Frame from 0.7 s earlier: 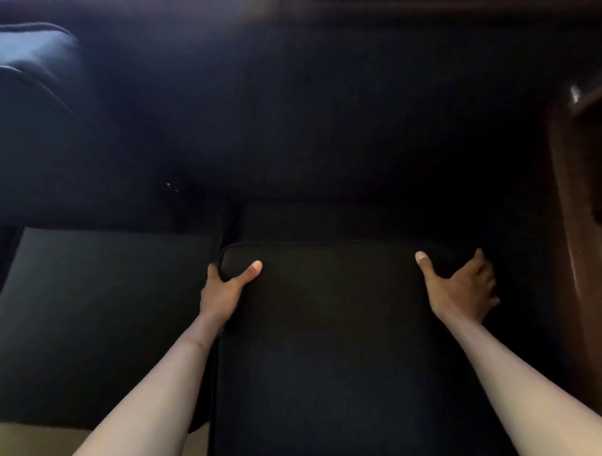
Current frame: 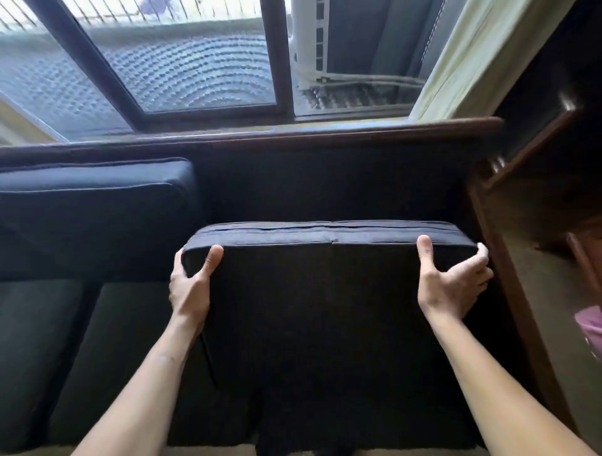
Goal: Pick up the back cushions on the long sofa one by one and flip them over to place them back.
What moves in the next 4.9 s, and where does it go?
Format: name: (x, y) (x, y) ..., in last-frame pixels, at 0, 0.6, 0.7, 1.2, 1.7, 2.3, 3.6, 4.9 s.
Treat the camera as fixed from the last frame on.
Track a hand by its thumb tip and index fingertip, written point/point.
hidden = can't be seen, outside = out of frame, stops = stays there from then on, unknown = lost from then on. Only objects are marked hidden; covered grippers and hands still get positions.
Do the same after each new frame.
dark sofa back cushion: (339, 324) (259, 362) (262, 365) (175, 395) (56, 393) (211, 360) (380, 310) (384, 191)
left hand: (217, 246)/(198, 241) (154, 349)/(135, 289) (144, 377)/(134, 292) (98, 356)/(84, 257) (159, 355)/(170, 218) (130, 350)/(120, 263) (316, 257)/(293, 239) (288, 165)/(255, 160)
right hand: (423, 238)/(475, 246) (251, 331)/(299, 265) (223, 360)/(249, 272) (200, 348)/(222, 264) (228, 364)/(243, 222) (140, 337)/(175, 249) (480, 223)/(491, 218) (479, 149)/(488, 156)

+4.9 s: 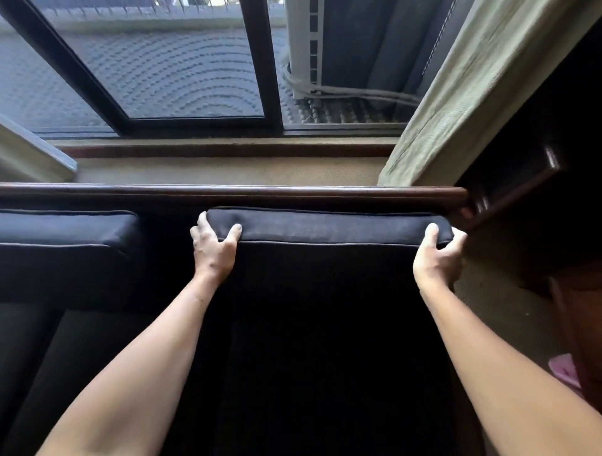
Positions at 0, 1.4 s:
dark sofa back cushion: (329, 268) (171, 264)
left hand: (236, 226)/(204, 215) outside
right hand: (436, 227)/(448, 230) (97, 236)/(137, 228)

